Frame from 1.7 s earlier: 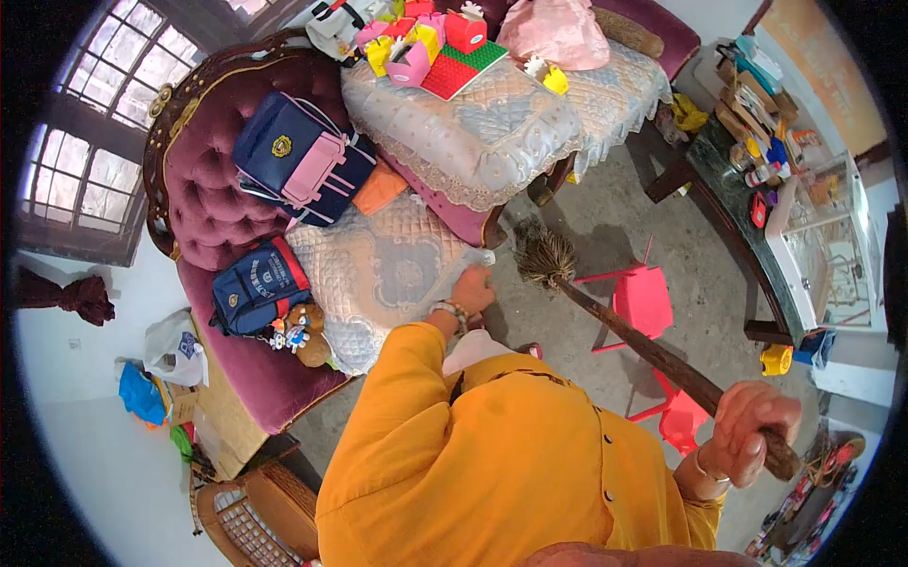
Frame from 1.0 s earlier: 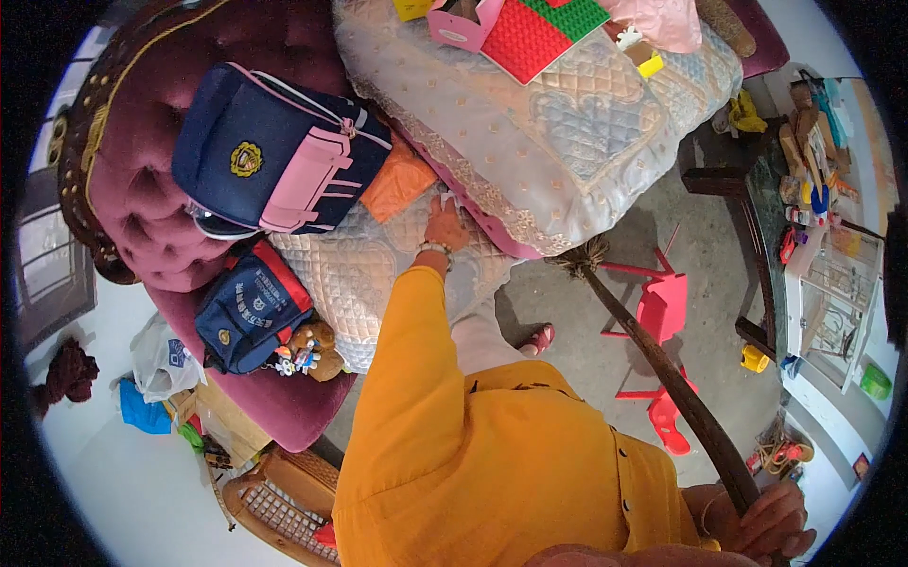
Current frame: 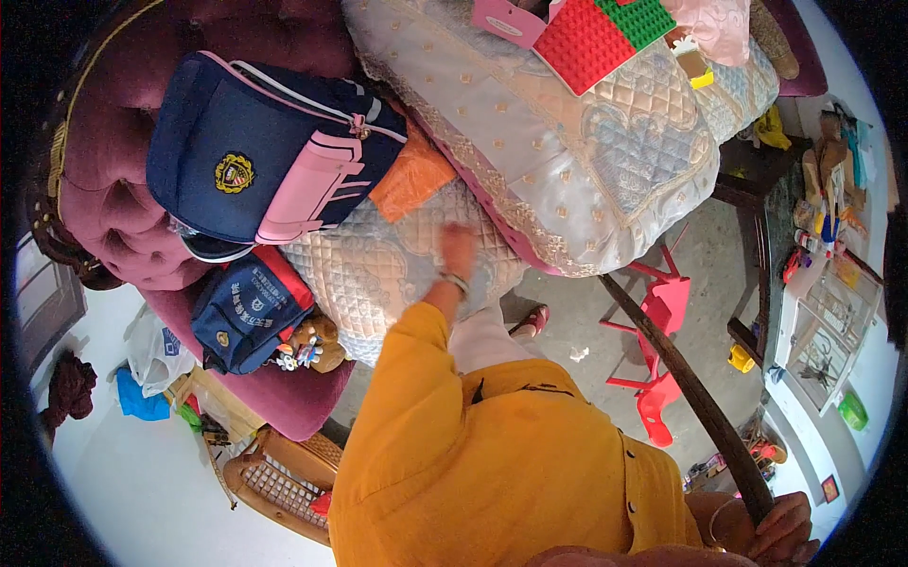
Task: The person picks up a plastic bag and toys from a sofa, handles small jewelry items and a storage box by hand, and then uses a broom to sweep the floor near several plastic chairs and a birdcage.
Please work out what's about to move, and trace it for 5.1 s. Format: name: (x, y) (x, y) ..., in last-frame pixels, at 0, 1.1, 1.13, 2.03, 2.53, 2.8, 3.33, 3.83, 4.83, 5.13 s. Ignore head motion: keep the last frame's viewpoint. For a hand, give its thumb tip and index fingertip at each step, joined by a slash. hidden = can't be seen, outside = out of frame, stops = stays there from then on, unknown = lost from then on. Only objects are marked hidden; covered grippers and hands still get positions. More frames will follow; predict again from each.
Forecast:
wooden-handled mop-style broom: (672, 363) (684, 393) (684, 396) (715, 449) (724, 508) (732, 510) (721, 487) (709, 493) (698, 563) (673, 485)
clear plastic bag of orange and green cloths: (411, 173) (433, 169) (433, 171) (346, 20) outside (594, 86) (559, 99) (553, 174) (378, 24) (378, 24)
left hand: (471, 233)/(468, 237) (393, 179)/(397, 180) (393, 179)/(398, 180) (246, 51)/(270, 21) (278, 4)/outside (456, 49)/(532, 58) (549, 139)/(543, 144) (527, 208)/(530, 206) (643, 397)/(675, 374) (632, 403)/(654, 394)

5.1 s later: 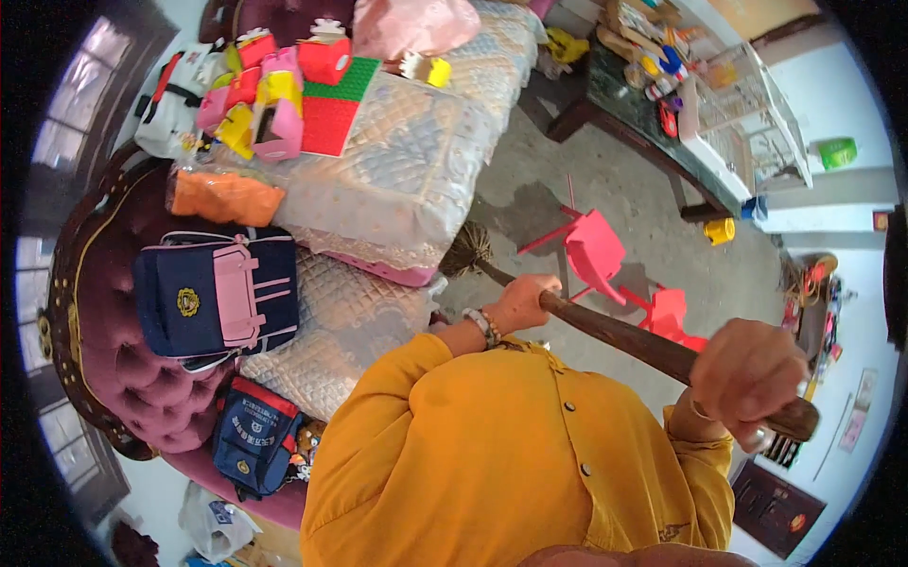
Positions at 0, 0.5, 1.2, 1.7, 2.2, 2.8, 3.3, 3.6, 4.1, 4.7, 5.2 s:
wooden-handled mop-style broom: (596, 325) (676, 366) (595, 276) (667, 266) (712, 227) (719, 201) (740, 196) (730, 215) (798, 148) outside outside
left hand: (548, 312)/(561, 290) (616, 359)/(627, 336) (507, 267)/(509, 255) (634, 304)/(624, 286) (649, 262)/(643, 247) (646, 226)/(646, 217) (627, 196)/(625, 189) (623, 200)/(620, 197) (619, 182)/(619, 170) (429, 176)/(422, 173) (432, 187)/(422, 187)
right hand: (743, 442)/(760, 410) (776, 472)/(793, 449) (655, 312)/(650, 300) (818, 366)/(818, 337) (810, 287)/(806, 277) (780, 257)/(778, 249) (773, 219)/(765, 215) (755, 214)/(752, 203) (769, 181)/(770, 170) outside outside

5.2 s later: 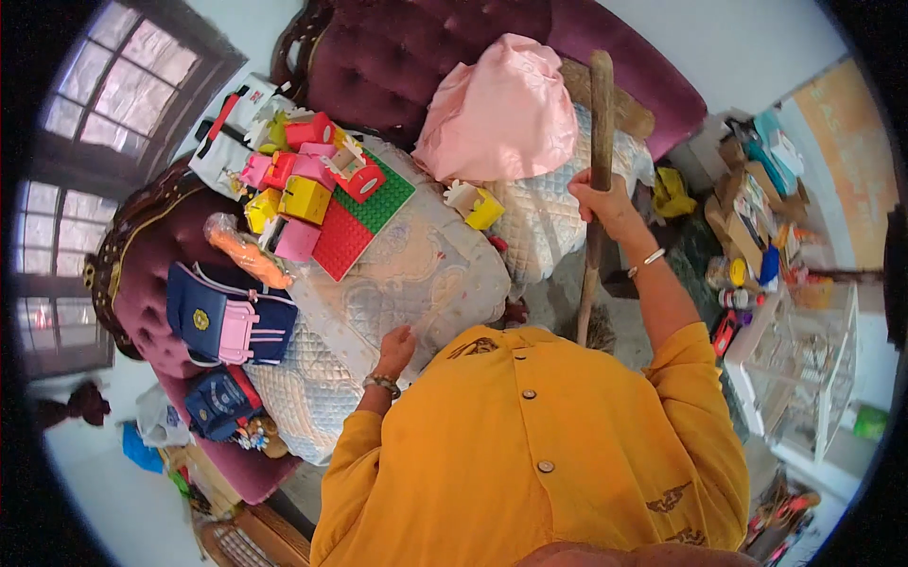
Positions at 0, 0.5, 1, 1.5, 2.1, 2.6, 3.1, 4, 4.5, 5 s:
wooden-handled mop-style broom: (594, 234) (561, 146) (551, 151) (539, 157) stops
yellow-green paper box with white flaps: (270, 132) (270, 132) (270, 132) (270, 132) (270, 132) (279, 134) (229, 126) (353, 288) (364, 295) (369, 293)
left hand: (415, 337)/(412, 328) (416, 347)/(412, 343) (380, 341)/(379, 336) (357, 296)/(332, 290) (327, 286)/(307, 295) (328, 284)/(306, 294) (327, 280)/(305, 291) (384, 307)/(344, 294) (365, 314)/(359, 310) (367, 306)/(362, 303)
right hand: (579, 178)/(583, 180) (541, 99)/(552, 93) (564, 167)/(587, 149) (451, 171)/(454, 168) (321, 103)/(318, 97) (296, 114)/(294, 115) (257, 82)/(243, 86) (393, 259)/(374, 262) (386, 289)/(378, 288) (401, 285)/(398, 279)

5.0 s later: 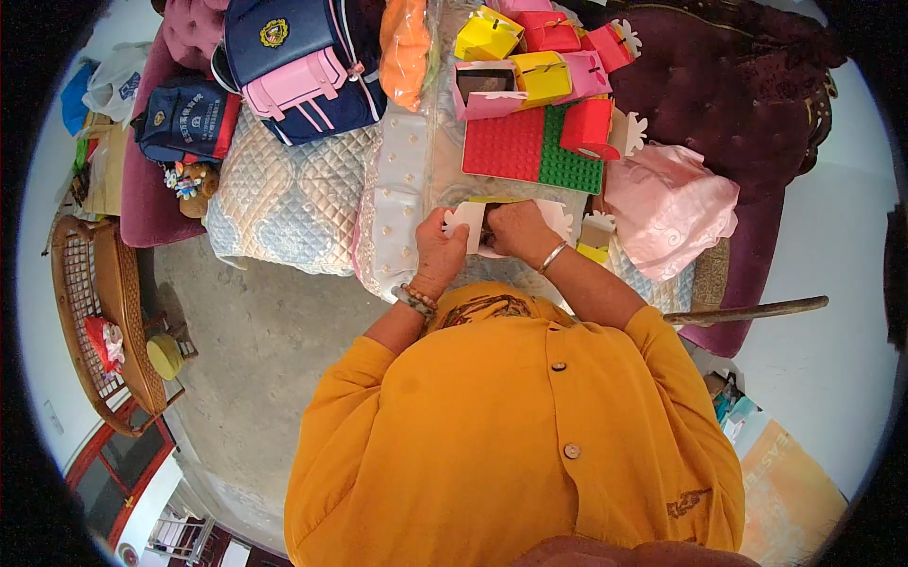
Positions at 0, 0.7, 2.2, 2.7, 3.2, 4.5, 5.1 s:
white bead bracelets: (496, 223) (502, 220) (499, 222) (486, 225) (460, 207) (481, 264) (479, 278)
left hand: (464, 226)/(461, 216) (454, 220)/(450, 207) (457, 216)/(472, 216) (475, 224)/(476, 215) (448, 209)/(454, 198) (492, 259)/(495, 257) (481, 271)/(487, 268)
right hand: (502, 238)/(505, 229) (518, 226)/(513, 232) (537, 216)/(513, 201) (521, 221)/(499, 205) (506, 222)/(504, 214) (503, 213)/(504, 199) (536, 211)/(535, 216)

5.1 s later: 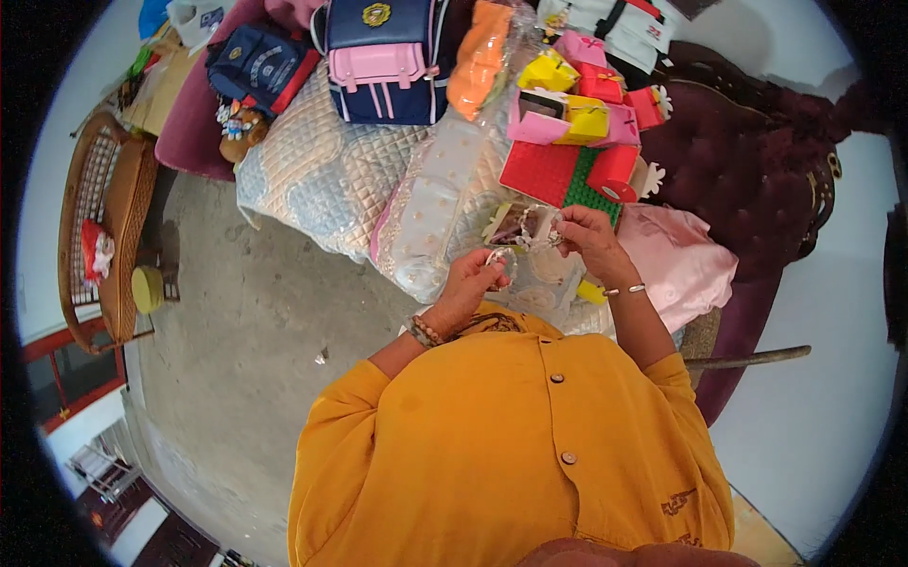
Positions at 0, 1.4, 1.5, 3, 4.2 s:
white bead bracelets: (501, 268) (514, 236) (514, 235) (487, 225) (484, 248)
pale mixed-bead bracelet: (539, 227) (582, 205) (579, 205) (504, 227) (529, 230)
left hand: (502, 264)/(507, 265) (499, 224)/(509, 229) (497, 224)/(507, 229) (490, 229)/(493, 223) (484, 256)/(491, 259)
right hand: (562, 223)/(560, 228) (580, 217)/(576, 218) (577, 218)/(572, 221) (513, 221)/(505, 221) (538, 214)/(528, 210)

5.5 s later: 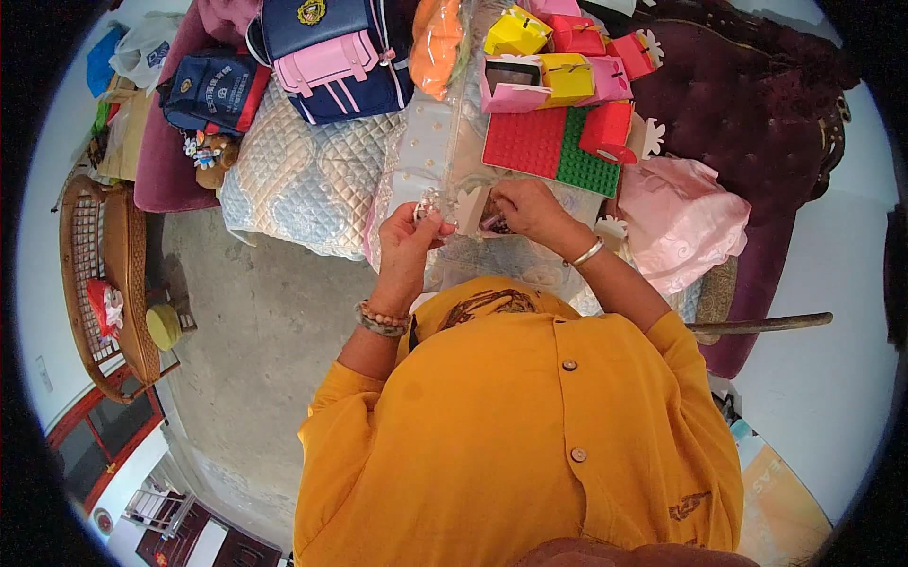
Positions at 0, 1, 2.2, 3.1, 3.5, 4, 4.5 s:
yellow-green paper box with white flaps: (494, 211) (494, 211) (494, 211) (506, 195) stops
white bead bracelets: (427, 208) (429, 222) (436, 201) (424, 214) (423, 212) (409, 214) (414, 212)
red and black bead bracelet: hidden hidden (454, 202) (414, 224) (417, 218) (420, 217) (424, 216)
left hand: (438, 213)/(441, 212) (437, 222)/(442, 224) (439, 205)/(445, 196) (385, 222)/(401, 215) (394, 217)/(409, 212) (415, 214)/(419, 214) (423, 212)/(426, 210)
right hand: (499, 201)/(498, 195) (511, 222)/(511, 212) (505, 195)/(497, 197) (480, 219)/(477, 211) (487, 219)/(479, 210) (498, 222)/(488, 213) (496, 258)/(487, 249)

